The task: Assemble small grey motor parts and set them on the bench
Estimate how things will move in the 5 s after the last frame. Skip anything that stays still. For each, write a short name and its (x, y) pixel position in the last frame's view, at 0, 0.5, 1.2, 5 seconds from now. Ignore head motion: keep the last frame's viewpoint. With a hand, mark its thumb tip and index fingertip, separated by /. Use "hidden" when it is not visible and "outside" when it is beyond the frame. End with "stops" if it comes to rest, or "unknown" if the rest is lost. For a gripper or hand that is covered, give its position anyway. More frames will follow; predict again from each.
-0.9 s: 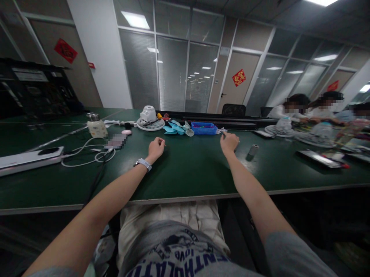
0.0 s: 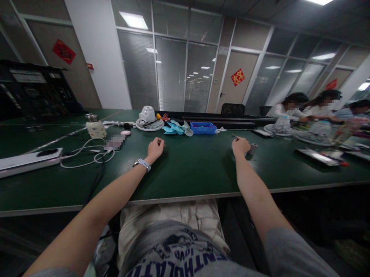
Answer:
small grey metal cylinder: hidden hidden (234, 143) (212, 141)
left hand: (163, 141)/(163, 142) (163, 141)/(163, 143) (164, 142)/(163, 143) (193, 157)/(190, 162)
right hand: (237, 140)/(237, 139) (233, 143)/(236, 139) (231, 145)/(237, 138) (207, 140)/(211, 135)

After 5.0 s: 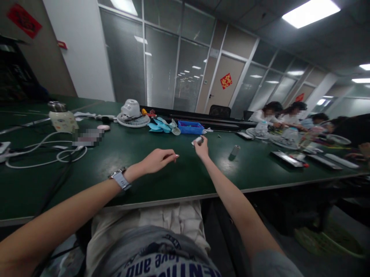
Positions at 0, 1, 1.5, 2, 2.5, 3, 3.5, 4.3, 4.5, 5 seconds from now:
small grey metal cylinder: (199, 142) (166, 147) (164, 150) (163, 147) (218, 144) (218, 148) (218, 148) (197, 145) (191, 145) (176, 143)
thin metal pin: hidden hidden hidden hidden hidden (154, 153) (162, 151) hidden hidden hidden
left hand: (178, 157)/(175, 163) (158, 147)/(158, 145) (163, 146)/(161, 140) (156, 148)/(152, 142) (157, 146)/(156, 147) (146, 144)/(151, 149) (149, 142)/(151, 150) (150, 142)/(149, 145) (150, 142)/(149, 144) (156, 143)/(152, 141)
right hand: (194, 140)/(199, 135) (163, 152)/(163, 142) (159, 155)/(161, 140) (159, 154)/(160, 146) (214, 146)/(220, 142) (185, 140)/(184, 133) (164, 149)/(160, 149) (219, 142)/(220, 140) (214, 144)/(222, 141) (170, 145)/(176, 133)

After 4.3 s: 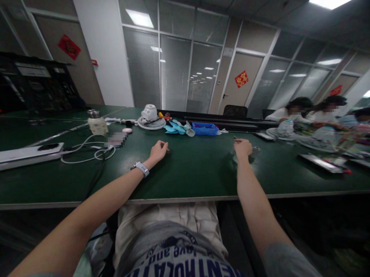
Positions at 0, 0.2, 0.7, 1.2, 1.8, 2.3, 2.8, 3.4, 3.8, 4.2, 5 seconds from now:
small grey metal cylinder: (212, 146) (207, 146) (192, 144) (178, 151) (180, 150) (234, 141) (234, 148) (234, 148) hidden hidden hidden
left hand: (167, 143)/(166, 146) (167, 143)/(166, 145) (173, 144)/(169, 142) (178, 146)/(174, 141) (173, 146)/(167, 144) (174, 149)/(170, 147) (161, 142)/(166, 143) (162, 144)/(167, 146) stops
right hand: (236, 143)/(236, 141) (230, 145)/(238, 142) (185, 146)/(191, 135) (172, 156)/(175, 141) (174, 154)/(179, 139) (230, 145)/(239, 138) (207, 139)/(208, 131) (184, 151)/(176, 151) (237, 141)/(233, 137) (238, 143)/(233, 139) (235, 142)/(234, 138)

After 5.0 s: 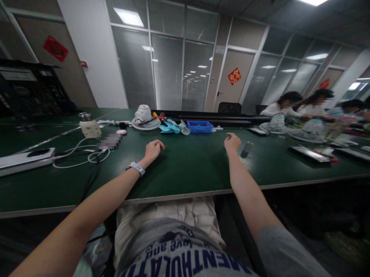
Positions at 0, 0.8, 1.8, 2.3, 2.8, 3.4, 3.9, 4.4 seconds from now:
small grey metal cylinder: hidden (210, 138) (174, 149) (190, 139) (229, 142) (229, 143) (229, 143) hidden
left hand: (159, 145)/(163, 148) (161, 144)/(165, 146) (167, 145)/(166, 146) (169, 150)/(168, 149) (159, 145)/(166, 147) (156, 148)/(161, 147) stops
right hand: (229, 138)/(227, 134) (205, 140)/(208, 138) (170, 152)/(175, 149) (187, 139)/(191, 137) (227, 142)/(234, 142) (169, 153)/(165, 148) (172, 153)/(170, 151) (231, 137)/(231, 133)

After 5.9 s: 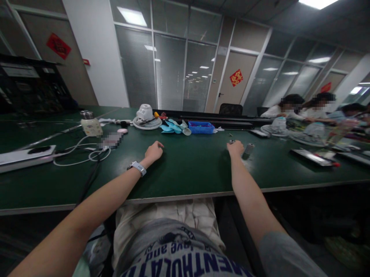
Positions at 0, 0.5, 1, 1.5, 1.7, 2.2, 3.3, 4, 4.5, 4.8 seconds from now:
small grey metal cylinder: (231, 143) (197, 142) (179, 149) (175, 148) (182, 145) (228, 143) (230, 145) hidden hidden hidden
left hand: (160, 150)/(162, 147) (161, 147)/(165, 144) (176, 146)/(173, 137) (169, 147)/(166, 139) (171, 151)/(169, 144) (169, 147)/(168, 143) (157, 148)/(162, 145) stops
right hand: (228, 144)/(234, 143) (192, 143)/(195, 139) (173, 153)/(173, 147) (171, 153)/(173, 148) (178, 147)/(180, 143) (226, 143)/(231, 144) (176, 153)/(171, 152) (231, 138)/(229, 136) stops

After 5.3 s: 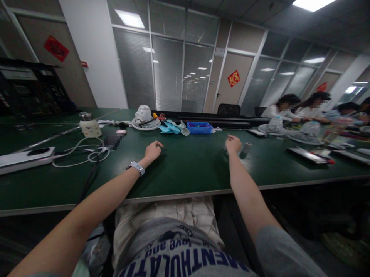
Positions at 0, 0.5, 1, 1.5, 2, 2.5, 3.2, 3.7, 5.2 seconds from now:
small grey metal cylinder: hidden (227, 142) (174, 146) (174, 149) (189, 140) (229, 143) (228, 145) hidden (214, 139)
left hand: (157, 149)/(162, 147) (158, 149)/(163, 147) (169, 142)/(165, 135) (172, 145)/(168, 137) (169, 152)/(165, 145) (161, 146)/(165, 145) (157, 148)/(162, 150) stops
right hand: (230, 140)/(229, 136) (223, 144)/(229, 140) (169, 152)/(171, 139) (168, 153)/(170, 138) (185, 143)/(190, 132) (226, 145)/(233, 141) (171, 155)/(164, 155) (230, 135)/(229, 131) (208, 141)/(213, 136)

